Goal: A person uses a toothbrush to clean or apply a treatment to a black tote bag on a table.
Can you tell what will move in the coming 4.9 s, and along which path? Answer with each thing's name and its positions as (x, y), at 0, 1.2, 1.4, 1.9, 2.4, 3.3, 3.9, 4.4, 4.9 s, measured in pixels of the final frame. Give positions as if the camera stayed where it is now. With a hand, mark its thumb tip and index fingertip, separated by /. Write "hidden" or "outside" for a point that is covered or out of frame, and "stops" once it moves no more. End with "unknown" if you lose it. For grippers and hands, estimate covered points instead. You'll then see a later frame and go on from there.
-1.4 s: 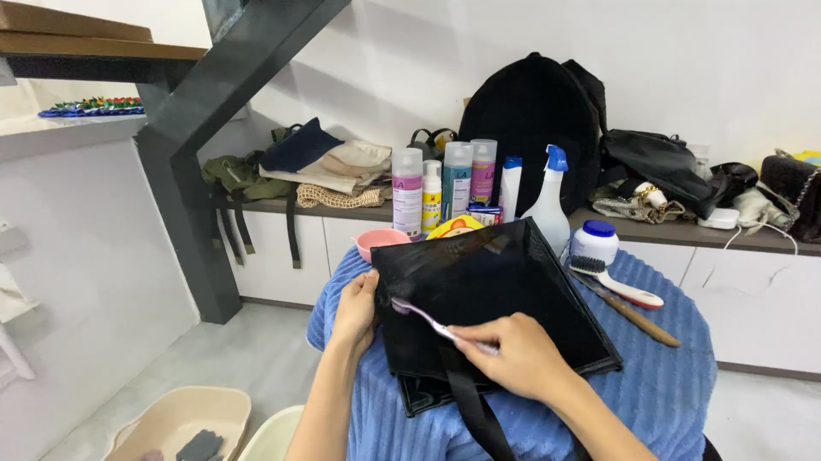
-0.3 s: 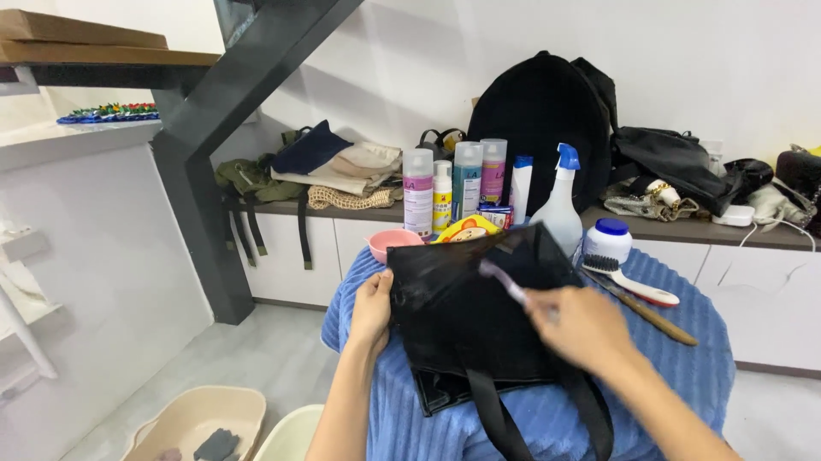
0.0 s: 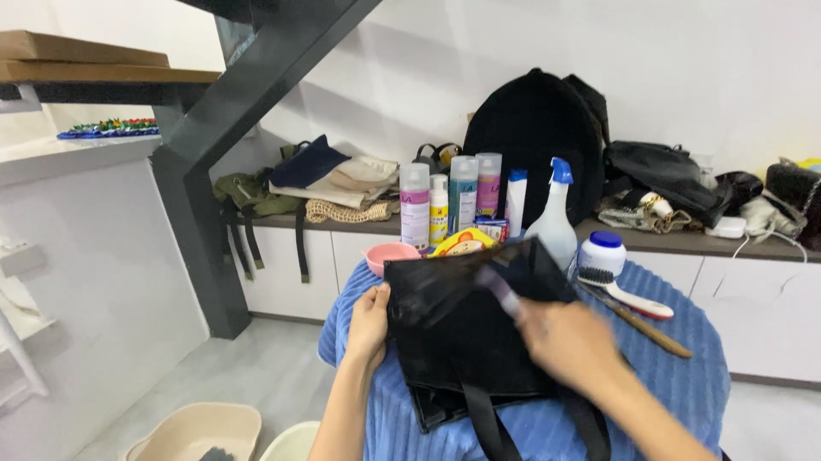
purple and white toothbrush: (509, 302) (460, 332) (499, 301) (493, 291) (492, 290) (466, 298) (507, 289) (466, 301) (493, 304)
right hand: (519, 328)/(507, 319) (478, 347)/(467, 339) (508, 315)/(501, 306) (501, 316)/(490, 293) (488, 306)/(480, 282) (485, 321)/(473, 297) (518, 310)/(513, 303) (482, 324)/(471, 307) (515, 326)/(514, 324)

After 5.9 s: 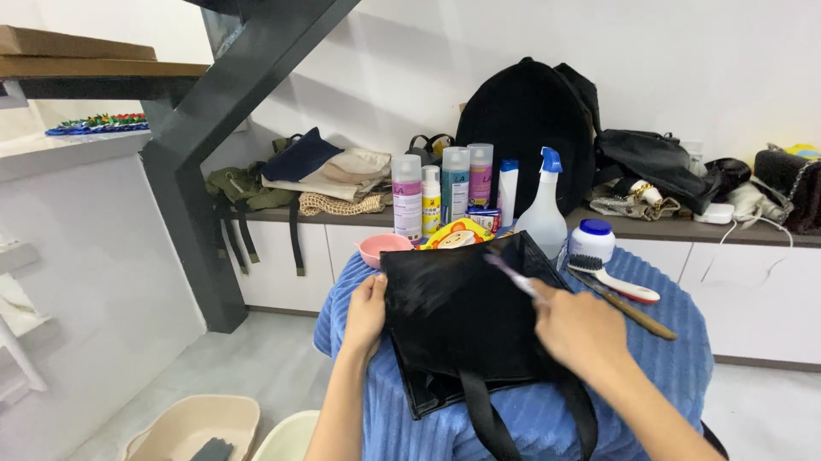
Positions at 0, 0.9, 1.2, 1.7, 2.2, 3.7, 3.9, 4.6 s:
purple and white toothbrush: (523, 283) (482, 355) (480, 345) (472, 343) (484, 335) (506, 337) (508, 342) (525, 325)
right hand: (543, 304)/(531, 283) (511, 368)/(485, 350) (505, 364)/(478, 340) (497, 357)/(472, 339) (507, 343)/(486, 329) (532, 349)/(506, 331) (544, 355)/(513, 338) (553, 342)/(538, 335)

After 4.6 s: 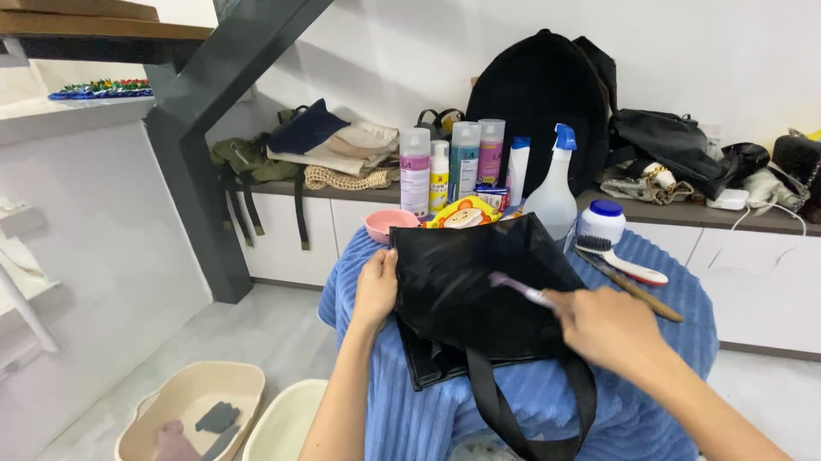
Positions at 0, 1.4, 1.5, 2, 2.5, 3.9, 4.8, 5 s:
purple and white toothbrush: (534, 296) (550, 332) (565, 315) (551, 363) (585, 347) (537, 367) (554, 309) (535, 328)
left hand: (392, 253)/(400, 265) (388, 251)/(388, 274) (387, 250)/(387, 273) (383, 250)/(392, 266) (384, 251)/(385, 274) (384, 251)/(389, 272) (384, 254)/(392, 266) (386, 255)/(395, 267)
right hand: (560, 313)/(545, 306) (582, 352)/(552, 331) (598, 335)/(570, 314) (583, 384)/(551, 361) (617, 374)/(591, 350) (559, 390)/(533, 367) (576, 334)/(574, 338) (550, 341)/(542, 346)

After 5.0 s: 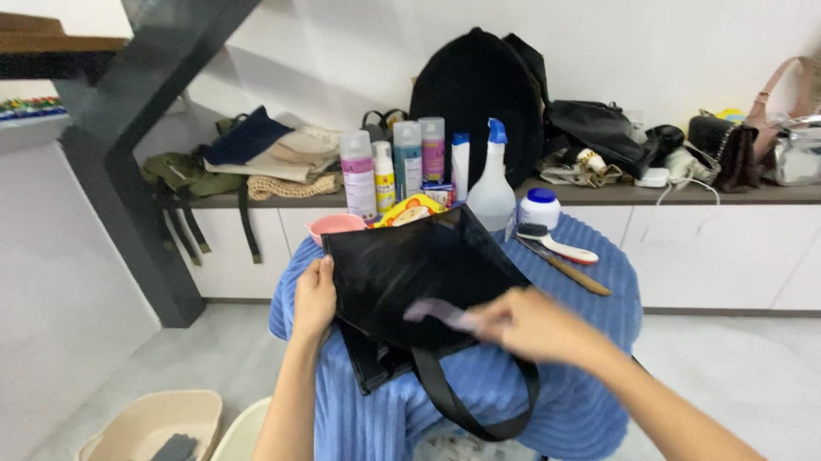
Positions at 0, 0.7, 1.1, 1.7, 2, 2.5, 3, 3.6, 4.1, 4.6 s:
purple and white toothbrush: (462, 320) (458, 309) (473, 287) (420, 320) (414, 332) (444, 283) (392, 327) (432, 266) (397, 263) (385, 261)
left hand: (325, 262)/(337, 273) (324, 256)/(328, 279) (323, 258)/(328, 281) (321, 256)/(326, 278) (322, 258)/(331, 278) (323, 258)/(326, 282) (321, 257)/(326, 280) (325, 263)/(340, 276) (326, 262)/(341, 274) (322, 260)/(324, 283)
right hand: (474, 331)/(471, 336) (461, 315)/(460, 322) (495, 302)/(477, 298) (437, 334)/(415, 325) (432, 342)/(408, 333) (452, 305)/(436, 299) (411, 340)/(385, 329) (439, 282)/(438, 275) (409, 286)/(400, 272) (404, 280)/(387, 263)

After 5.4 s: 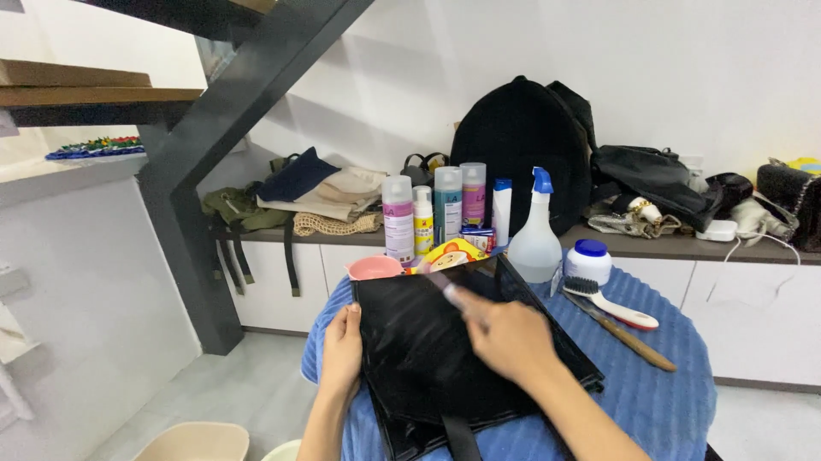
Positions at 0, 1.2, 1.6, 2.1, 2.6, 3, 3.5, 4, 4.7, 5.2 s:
purple and white toothbrush: (452, 293) (542, 244) (535, 238) (553, 238) (589, 234) (624, 247) (609, 253) (551, 237) (547, 238) (541, 235)
black tote bag: (459, 344) (469, 328) stops
small blue and white sachet: (555, 279) (555, 279) (555, 279) (555, 279) (555, 279) (556, 278) (553, 230) (511, 259) (501, 275) (496, 272)
left hand: (354, 305)/(356, 330) (331, 299)/(337, 307) (437, 259)/(434, 260) (494, 250)/(492, 235) (511, 247)/(510, 236) (578, 272)/(548, 263) (542, 238)/(532, 242) (500, 269)/(503, 262) (505, 271)/(503, 269) (502, 261)/(500, 260)
right hand: (472, 320)/(450, 291) (534, 250)/(524, 269) (544, 246)/(524, 259) (564, 242)/(535, 260) (592, 243)/(566, 264) (617, 259)/(589, 280) (590, 250)/(564, 281) (507, 270)/(515, 282) (510, 268)/(525, 283) (512, 259)/(510, 284)

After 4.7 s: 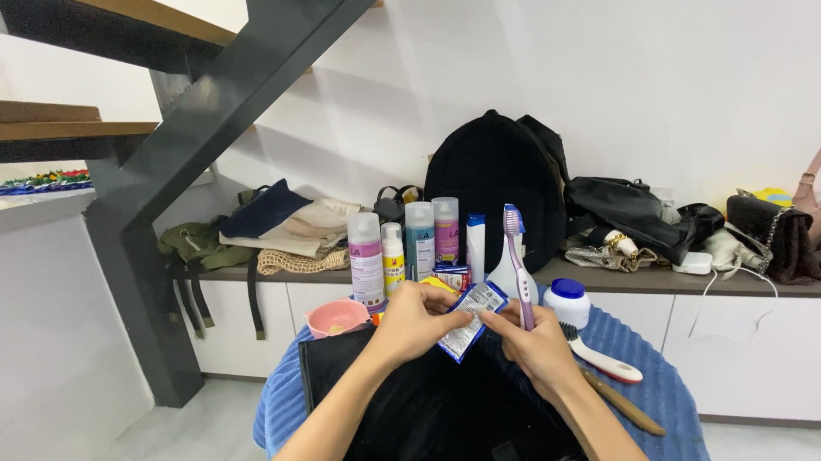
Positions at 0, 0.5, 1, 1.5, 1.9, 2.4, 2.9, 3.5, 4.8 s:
purple and white toothbrush: (521, 275) (514, 273) (519, 266) (508, 272) (481, 275) (448, 308) (443, 312) (469, 287) (614, 319)
small blue and white sachet: (471, 319) (464, 316) (458, 317) (454, 315) (427, 293) (386, 290) (382, 299) (391, 265) (573, 302)
left hand: (473, 317)/(472, 313) (469, 305)/(468, 303) (469, 306)/(468, 297) (466, 309)/(467, 297) (434, 289)/(434, 279) (397, 286)/(399, 278) (394, 293)/(392, 289) (401, 254)/(396, 249) (579, 304)/(563, 290)
right hand: (480, 311)/(497, 329) (482, 301)/(481, 331) (478, 300)/(471, 304) (473, 308)/(461, 305) (494, 288)/(469, 292) (460, 323)/(454, 316) (456, 327)/(449, 323) (483, 301)/(473, 307) (611, 328)/(582, 327)

